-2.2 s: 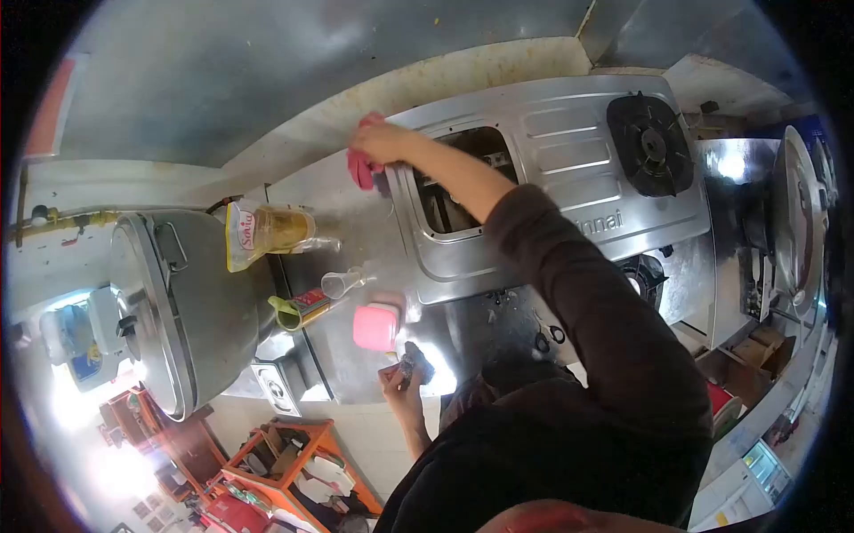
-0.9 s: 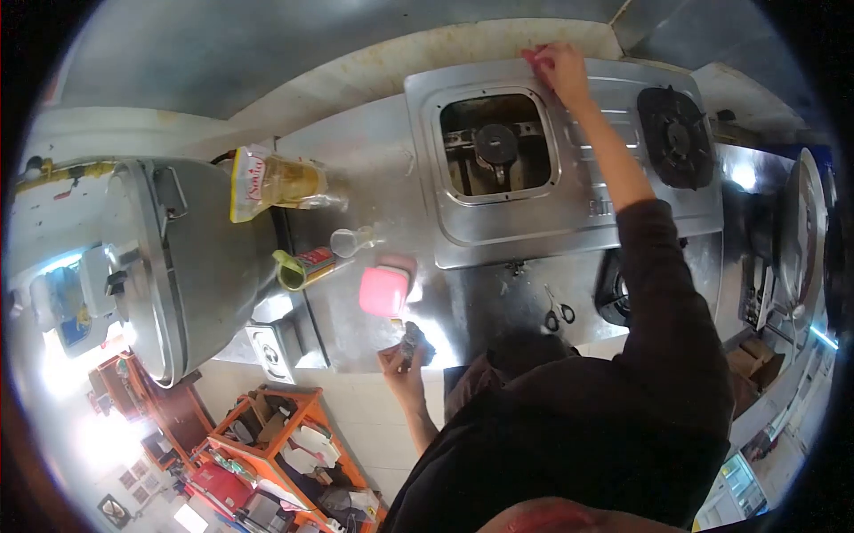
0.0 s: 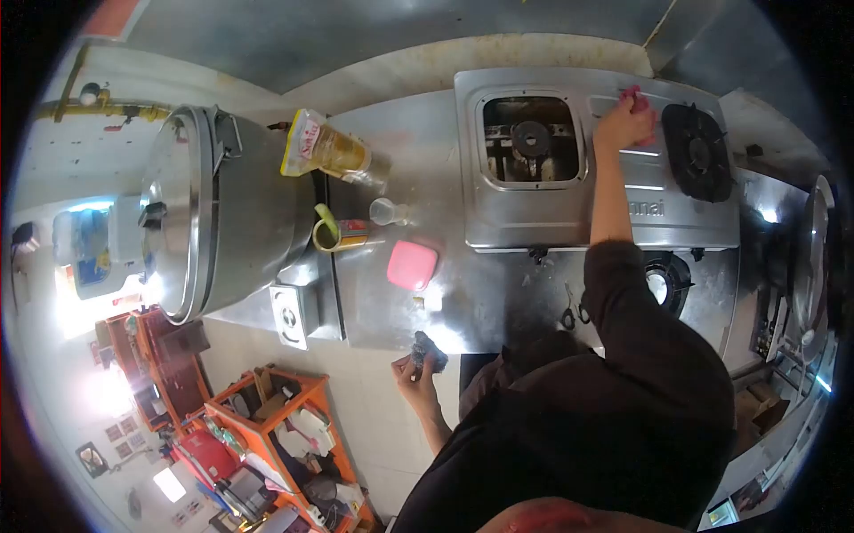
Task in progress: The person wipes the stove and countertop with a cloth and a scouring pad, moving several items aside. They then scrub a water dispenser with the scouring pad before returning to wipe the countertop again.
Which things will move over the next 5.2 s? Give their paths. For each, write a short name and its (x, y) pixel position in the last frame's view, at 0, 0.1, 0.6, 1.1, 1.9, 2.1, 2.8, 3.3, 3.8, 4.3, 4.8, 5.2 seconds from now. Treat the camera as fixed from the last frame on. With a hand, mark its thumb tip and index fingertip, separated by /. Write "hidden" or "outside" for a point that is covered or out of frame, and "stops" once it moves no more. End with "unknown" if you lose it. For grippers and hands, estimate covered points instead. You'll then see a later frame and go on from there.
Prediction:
pink cleaning cloth: (638, 109) (596, 82) (479, 146) (483, 115) (597, 248) (655, 216) (675, 297) (699, 331) (677, 332) (678, 328) (725, 362) (675, 213)
steel wool scouring pad: (427, 353) (424, 363) (437, 362) (412, 369) (351, 346) (353, 344) (348, 343) (431, 346) (548, 369) (558, 371) (514, 374) (403, 387)
black burner grate: (659, 285) (659, 285) (659, 285) (659, 285) (659, 285) (659, 285) (659, 285) (659, 285) (656, 299) (658, 301) (707, 355) (600, 174)
left hand: (431, 356)/(424, 353) (430, 363)/(423, 361) (440, 363)/(436, 362) (414, 371)/(412, 373) (355, 349)/(352, 348) (355, 346)/(351, 342) (350, 343)/(345, 345) (433, 347)/(426, 344) (550, 373)/(545, 369) (562, 375)/(555, 370) (519, 378)/(512, 373) (408, 389)/(401, 385)
right hand: (628, 97)/(636, 93) (577, 73)/(581, 62) (453, 145)/(461, 127) (456, 118)/(465, 101) (599, 260)/(600, 252) (648, 223)/(655, 216) (684, 292)/(687, 286) (705, 330)/(710, 323) (665, 343)/(684, 329) (669, 340)/(683, 329) (721, 364)/(731, 342) (664, 205)/(677, 167)

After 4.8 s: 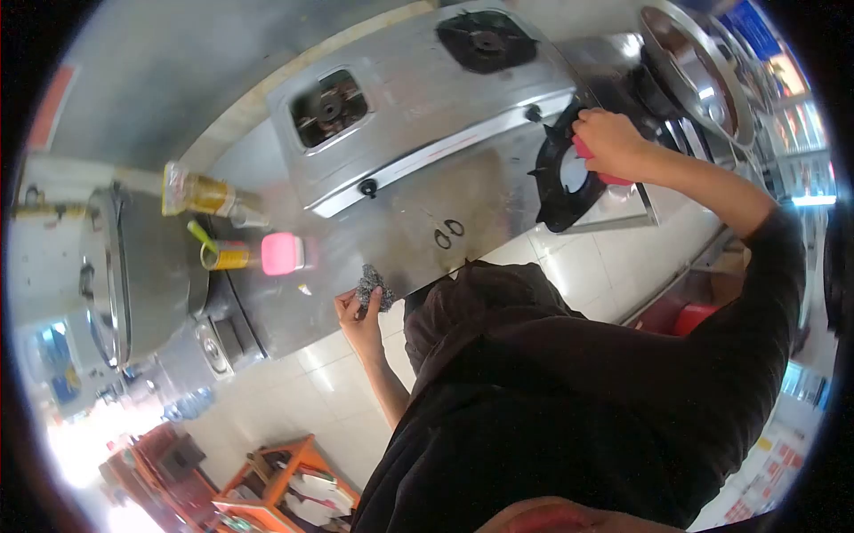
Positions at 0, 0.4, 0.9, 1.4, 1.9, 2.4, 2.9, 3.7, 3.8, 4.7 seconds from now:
pink cleaning cloth: (598, 157) (378, 55) (354, 94) (364, 98) (375, 97) (370, 97) (418, 134) (581, 167) (578, 156) (623, 222)
steel wool scouring pad: (374, 289) (294, 353) (289, 375) (295, 364) (303, 364) (298, 367) (292, 363) (372, 235) (403, 235) (473, 177)
black burner grate: (571, 167) (337, 80) (319, 107) (325, 109) stops
left hand: (379, 291)/(373, 290) (297, 351)/(293, 352) (289, 374)/(289, 377) (297, 361)/(295, 363) (304, 361)/(301, 362) (299, 366)/(297, 367) (293, 362)/(292, 363) (377, 237)/(368, 234) (409, 237)/(400, 235) (470, 176)/(463, 178)
right hand: (594, 163)/(586, 135) (363, 57)/(355, 29) (351, 99)/(350, 80) (363, 101)/(362, 82) (365, 101)/(371, 84) (367, 101)/(366, 85) (427, 116)/(424, 112) (582, 170)/(589, 157) (580, 161)/(588, 144) (637, 220)/(623, 210)

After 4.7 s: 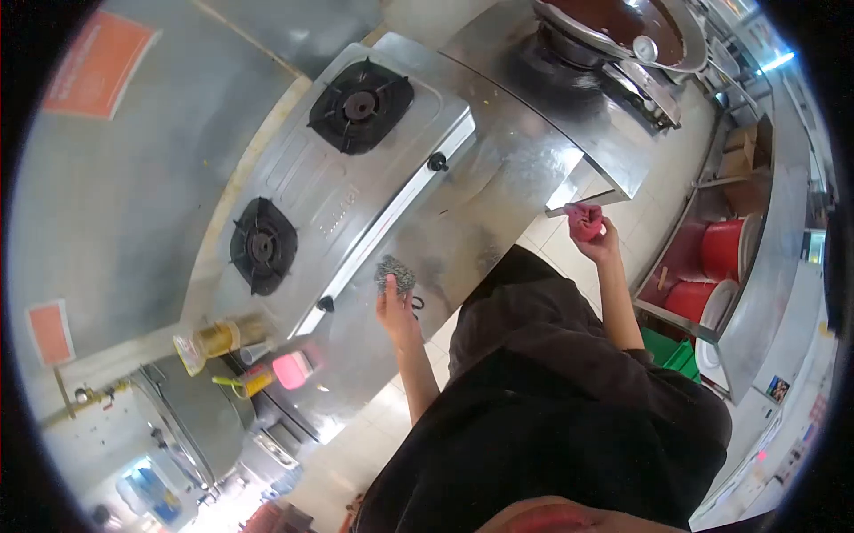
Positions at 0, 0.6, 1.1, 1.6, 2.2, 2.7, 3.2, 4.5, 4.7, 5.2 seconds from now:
pink cleaning cloth: (584, 223) (652, 170) (655, 174) (653, 186) (644, 172) (644, 177) (640, 167) (614, 196) (615, 221) (597, 238)
steel wool scouring pad: (394, 274) (475, 72) (450, 85) (448, 85) (424, 54) (390, 49) (486, 121) (475, 209) (548, 182) (408, 284)
left hand: (387, 279)/(387, 276) (490, 76)/(486, 73) (450, 81)/(438, 77) (454, 87)/(448, 86) (425, 53)/(426, 51) (398, 49)/(390, 42) (490, 117)/(477, 119) (489, 224)/(484, 209) (553, 194)/(552, 187) (416, 283)/(408, 273)
right hand: (599, 215)/(581, 208) (654, 164)/(658, 161) (655, 163)/(659, 161) (653, 177)/(656, 174) (645, 165)/(647, 162) (644, 173)/(646, 165) (642, 158)/(641, 155) (627, 189)/(618, 181) (630, 213)/(622, 205) (608, 227)/(597, 218)

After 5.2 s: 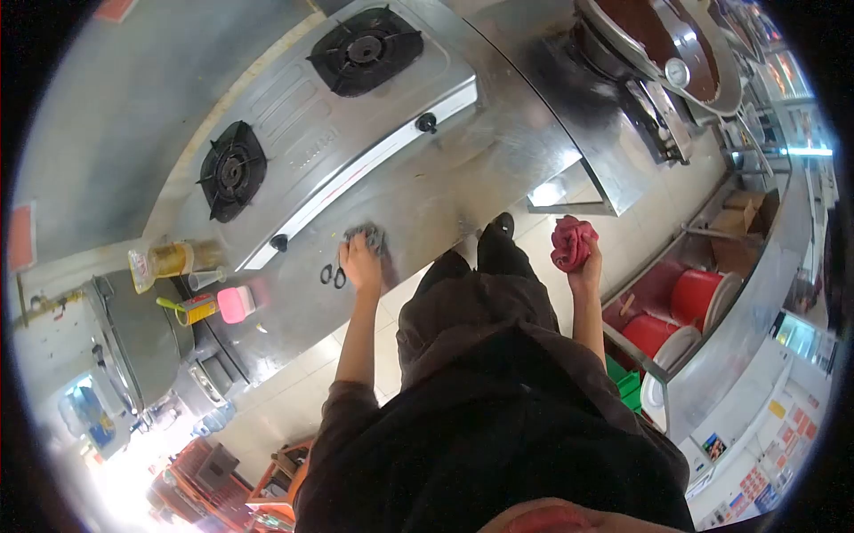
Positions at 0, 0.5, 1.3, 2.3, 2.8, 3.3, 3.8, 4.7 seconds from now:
pink cleaning cloth: (572, 244) (599, 216) (632, 176) (469, 28) outside (499, 90) (475, 42) (553, 166)
steel wool scouring pad: (366, 240) (367, 193) (447, 148) (385, 231) (384, 231) (386, 231) (384, 230) (451, 174)
left hand: (375, 241)/(368, 229) (389, 187)/(384, 184) (456, 147)/(452, 142) (393, 241)/(379, 227) (391, 243)/(380, 228) (391, 240)/(382, 230) (392, 240)/(380, 230) (460, 188)/(456, 173)
right hand: (586, 236)/(577, 224) (611, 203)/(600, 196) (652, 167)/(633, 158) (450, 38)/(452, 16) (405, 16)/(390, 7) (496, 114)/(480, 103) (463, 49)/(453, 37) (568, 173)/(558, 159)

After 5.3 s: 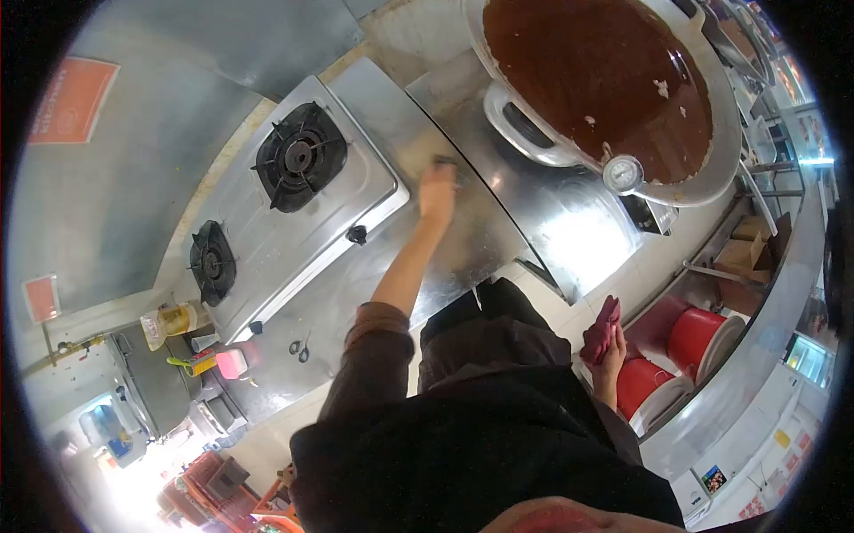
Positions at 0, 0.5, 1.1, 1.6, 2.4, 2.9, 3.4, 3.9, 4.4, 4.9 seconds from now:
pink cleaning cloth: (602, 330) (615, 352) (606, 344) (605, 336) (599, 334) (595, 331) (576, 309) (420, 118) (482, 264) (420, 149)
steel wool scouring pad: (443, 168) (434, 182) (436, 180) (450, 219) (475, 208) (443, 148) (454, 187) (360, 342) stops
left hand: (455, 190)/(457, 185) (442, 195)/(444, 188) (446, 189)/(443, 176) (454, 227)/(456, 211) (479, 225)/(487, 214) (458, 171)/(456, 154) (461, 211)/(464, 198) (363, 353)/(356, 345) stops
right hand: (613, 326)/(610, 316) (631, 349)/(620, 341) (621, 342)/(612, 331) (622, 334)/(613, 322) (617, 331)/(605, 318) (614, 327)/(601, 316) (602, 296)/(581, 289) (407, 127)/(398, 107) (482, 285)/(460, 278) (410, 163)/(395, 149)

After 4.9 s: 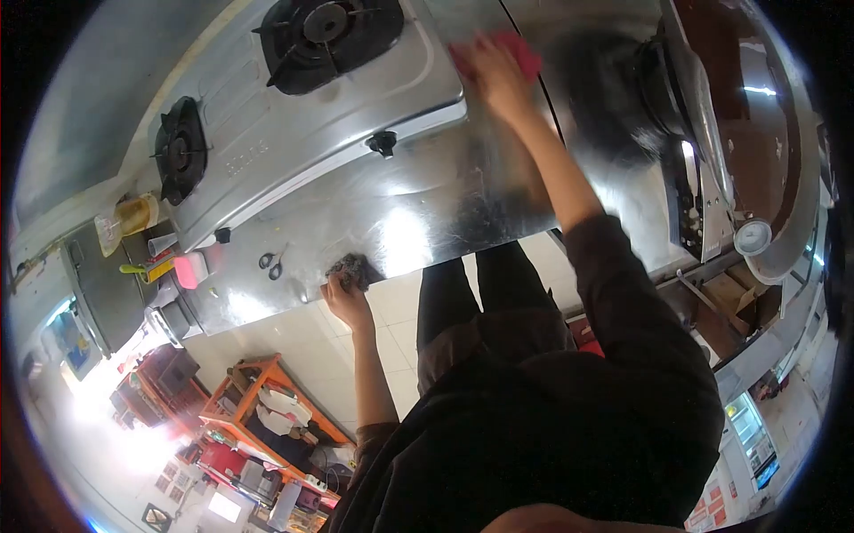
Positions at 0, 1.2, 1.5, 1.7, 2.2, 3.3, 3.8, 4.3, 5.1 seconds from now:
pink cleaning cloth: (495, 59) (567, 211) (567, 213) (566, 208) (567, 208) (378, 250) (499, 92) (510, 122) (473, 143)
steel wool scouring pad: (350, 272) (495, 172) (384, 217) (505, 223) (520, 224) (322, 267) stops
left hand: (349, 281)/(342, 276) (507, 188)/(504, 180) (397, 220)/(387, 216) (517, 239)/(517, 225) (530, 247)/(530, 230) (322, 266)/(316, 277) stops
right hand: (475, 70)/(462, 48) (554, 210)/(562, 189) (556, 205)/(563, 187) (551, 202)/(560, 183) (558, 205)/(562, 186) (373, 271)/(361, 263) (479, 108)/(484, 90) (494, 146)/(492, 136) (468, 151)/(461, 139)

